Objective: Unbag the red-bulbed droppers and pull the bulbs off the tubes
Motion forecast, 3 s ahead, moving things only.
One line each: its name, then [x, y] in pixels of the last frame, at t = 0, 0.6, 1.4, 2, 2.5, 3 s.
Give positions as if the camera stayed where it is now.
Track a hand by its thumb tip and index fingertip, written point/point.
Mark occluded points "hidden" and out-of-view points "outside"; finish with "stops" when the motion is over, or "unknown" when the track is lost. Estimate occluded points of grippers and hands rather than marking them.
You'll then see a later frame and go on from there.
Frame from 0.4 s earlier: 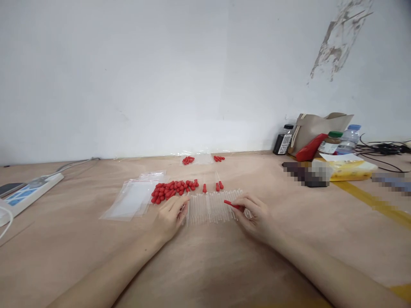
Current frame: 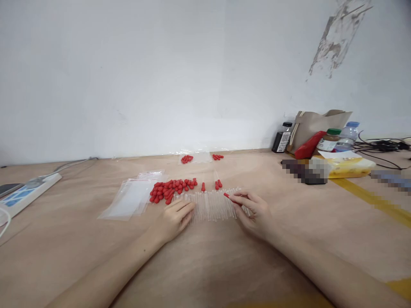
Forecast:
red rubber bulb: [227, 196] [204, 180] [197, 186] stops
red-bulbed dropper: [220, 182] [220, 183] [221, 184] [226, 185] [211, 219] [212, 227]
left hand: [190, 211]/[197, 207] [193, 221]/[199, 213] [192, 226]/[197, 213] [188, 212]/[190, 196] [203, 220]/[205, 217] [201, 225]/[202, 225]
right hand: [238, 206]/[229, 199] [207, 180]/[207, 175] [220, 182]/[227, 184] [228, 185]/[229, 187] [219, 218]/[216, 217] [225, 224]/[221, 226]

